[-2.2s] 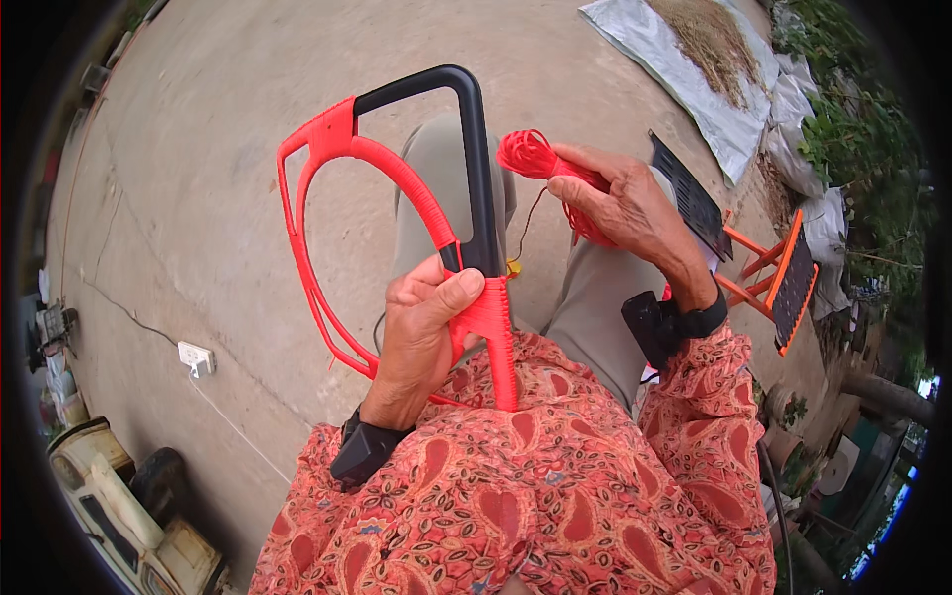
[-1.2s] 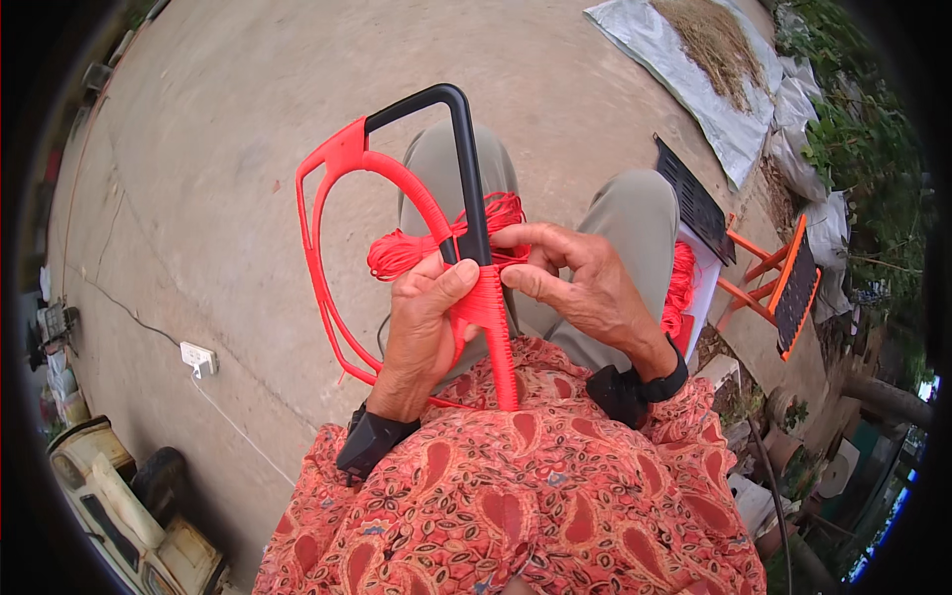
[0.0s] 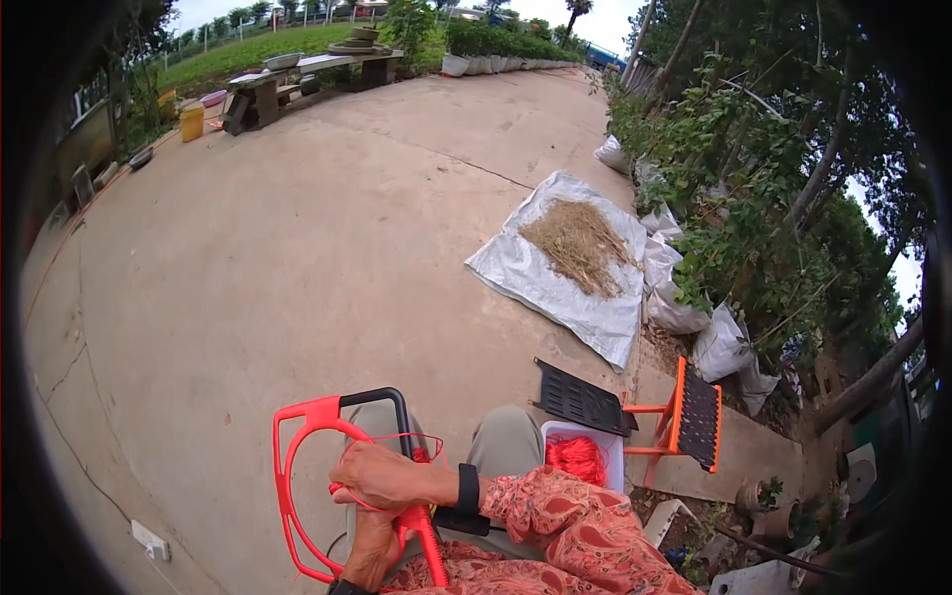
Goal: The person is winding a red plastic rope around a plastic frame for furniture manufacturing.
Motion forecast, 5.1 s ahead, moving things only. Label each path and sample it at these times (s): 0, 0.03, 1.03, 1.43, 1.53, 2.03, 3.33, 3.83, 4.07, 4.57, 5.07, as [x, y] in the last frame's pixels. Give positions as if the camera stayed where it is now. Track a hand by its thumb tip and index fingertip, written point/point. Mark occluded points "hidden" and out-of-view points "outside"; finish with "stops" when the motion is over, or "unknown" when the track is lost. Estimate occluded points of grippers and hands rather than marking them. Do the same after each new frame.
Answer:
bundle of red plastic rope: [378, 479] [377, 478] [642, 415] [509, 495] [508, 493] [507, 491] [452, 503] [460, 490] stops
left hand: [407, 491]/[393, 470] [407, 490]/[394, 470] [395, 481]/[405, 478] [394, 482]/[404, 476] [394, 482]/[404, 476] [393, 483]/[403, 478] [374, 477]/[385, 479] [372, 487]/[381, 489] [365, 487]/[379, 482] [370, 487]/[383, 482] [376, 495]/[387, 485]
right hand: [341, 496]/[350, 484] [338, 495]/[348, 485] [624, 392]/[626, 390] [470, 497]/[471, 479] [470, 491]/[470, 469] [478, 487]/[489, 476] [428, 482]/[446, 495] [433, 475]/[451, 491] [433, 477]/[447, 494] stops

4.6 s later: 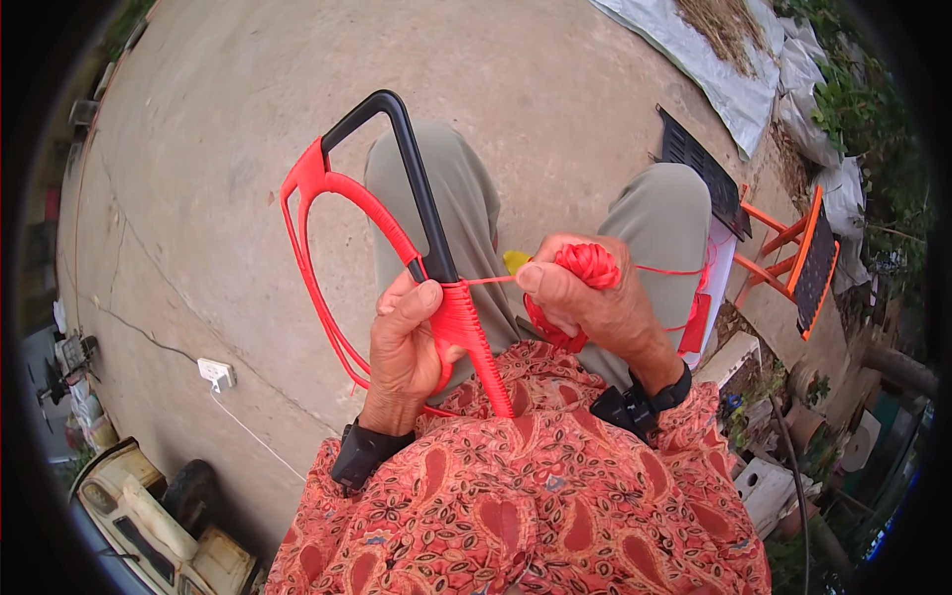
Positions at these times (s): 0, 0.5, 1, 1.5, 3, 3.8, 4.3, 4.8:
red and black plastic frame: [397, 238] [396, 240] [384, 257] [502, 284] [484, 235] [494, 220] [498, 212] [472, 206]
bundle of red plastic rope: [574, 292] [564, 288] [564, 300] outside [607, 318] [564, 299] [582, 271] [611, 262]
left hand: [422, 280]/[445, 267] [430, 296]/[449, 273] [425, 321]/[450, 287] unknown
right hand: [526, 270]/[543, 298] [519, 258]/[537, 290] [517, 273]/[515, 286] outside [567, 287]/[560, 287] [553, 305]/[567, 283] [536, 275]/[557, 250] [551, 250]/[554, 207]

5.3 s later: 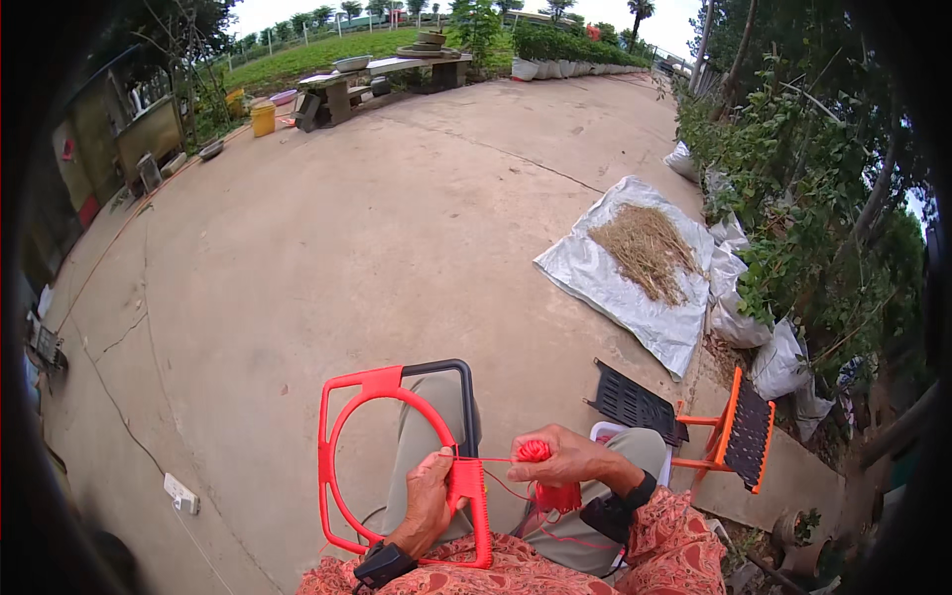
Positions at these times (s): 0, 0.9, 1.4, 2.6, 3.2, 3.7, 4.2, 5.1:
red and black plastic frame: [437, 424] [438, 426] [456, 427] [441, 418] [447, 415] [457, 420] [454, 418] [456, 444]
bundle of red plastic rope: [547, 476] [540, 477] [512, 496] [562, 480] [542, 440] [537, 440] [535, 442] [466, 400]
left hand: [444, 449]/[460, 453] [451, 453]/[465, 451] [470, 454]/[486, 455] [510, 462]/[514, 447] [517, 447]/[522, 427] [530, 464]/[531, 434] [526, 461]/[522, 442] [435, 394]/[450, 386]
right hand: [509, 471]/[526, 472] [525, 450]/[522, 455] [496, 454]/[511, 470] [563, 448]/[568, 460] [549, 413]/[543, 418] [533, 424]/[529, 426] [565, 416]/[556, 420] [577, 436]/[569, 442]

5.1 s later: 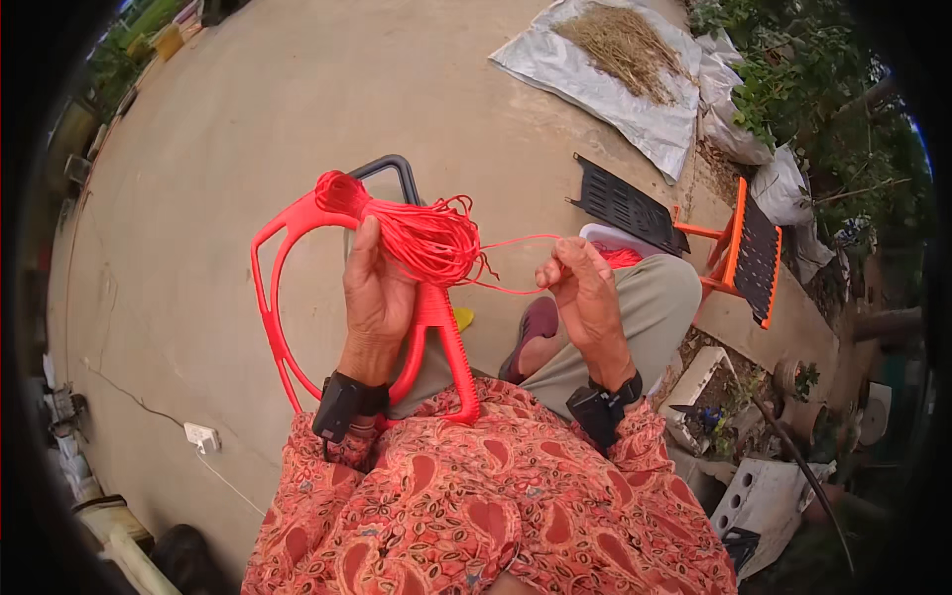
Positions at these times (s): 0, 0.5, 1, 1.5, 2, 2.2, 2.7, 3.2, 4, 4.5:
red and black plastic frame: [390, 268] [390, 268] [390, 268] [390, 268] [390, 268] [390, 268] [390, 268] [351, 274] [388, 260] [375, 285]
bundle of red plastic rope: [405, 231] [383, 238] [386, 231] [386, 235] [381, 232] [387, 242] [400, 229] [710, 137] [697, 87] [382, 210]
left hand: [361, 234]/[381, 218] [333, 234]/[361, 210] [344, 229]/[376, 195] [348, 233]/[381, 197] [381, 255]/[375, 205] [384, 278]/[379, 223] [364, 310]/[368, 298] [413, 312]/[413, 291] [448, 325]/[442, 298] [473, 331]/[466, 300]
right hand: [559, 257]/[550, 265] [529, 258]/[538, 239] [510, 176]/[526, 172] [457, 236]/[476, 188] [390, 258]/[393, 226] [390, 266]/[393, 231] [394, 262]/[396, 235] [717, 115]/[710, 136] [679, 95]/[675, 73] [383, 284]/[387, 280]

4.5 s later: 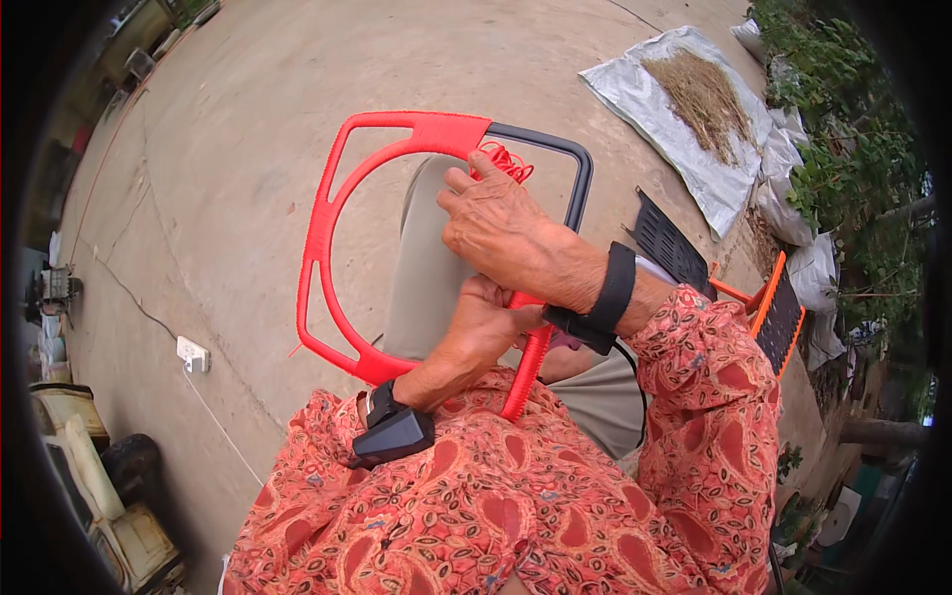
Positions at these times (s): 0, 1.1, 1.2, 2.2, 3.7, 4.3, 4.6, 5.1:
red and black plastic frame: [469, 238] [482, 221] [482, 219] [478, 220] [465, 213] [446, 211] stops
bundle of red plastic rope: [494, 170] [438, 233] [438, 232] [449, 226] [434, 235] [438, 238] [445, 244] [530, 216]
left hand: [548, 312]/[546, 281] [512, 294]/[508, 269] [511, 293]/[506, 268] [516, 290]/[514, 271] [504, 296]/[505, 273] [487, 289]/[491, 264] [482, 290]/[494, 269] [473, 271]/[489, 267]
right hand: [471, 241]/[475, 239] [574, 299]/[570, 305] [594, 286]/[591, 293] [775, 28]/outside [536, 236]/[530, 231] [495, 281]/[508, 253] [510, 283]/[515, 258] [593, 209]/[577, 199]

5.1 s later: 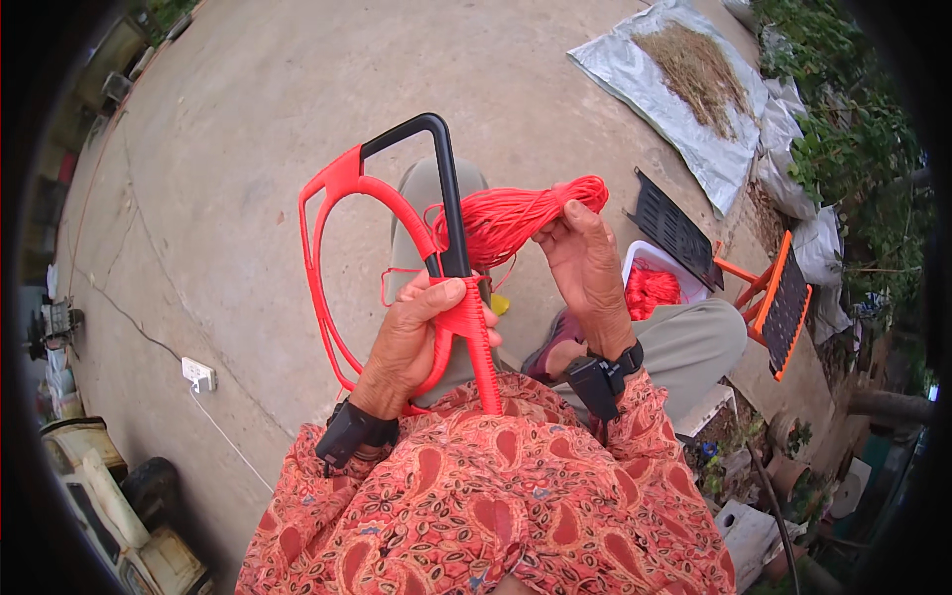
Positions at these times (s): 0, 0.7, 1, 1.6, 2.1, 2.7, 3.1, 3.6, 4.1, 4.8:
red and black plastic frame: [416, 229] [424, 223] [455, 224] [446, 231] [456, 234] [462, 224] [454, 224] [445, 219] [453, 222] [442, 226]
bundle of red plastic rope: [513, 216] [732, 217] [489, 154] [491, 195] [469, 223] [447, 241] [554, 243] [812, 296] [653, 325] [520, 314]
left hand: [454, 283]/[472, 275] [467, 274]/[478, 273] [494, 281]/[500, 275] [422, 271]/[448, 252] [452, 272]/[477, 262] [473, 289]/[504, 287] [455, 278]/[496, 279] [475, 279]/[500, 272] [479, 277]/[497, 279] [461, 270]/[475, 273]
right hand: [579, 204]/[562, 193] [764, 191]/[744, 184] [461, 184]/[466, 135] [457, 269]/[450, 260] [543, 252]/[538, 261] [506, 283]/[496, 278] [580, 251]/[574, 233] [848, 277]/[839, 281] [637, 316]/[629, 300] [516, 282]/[511, 274]

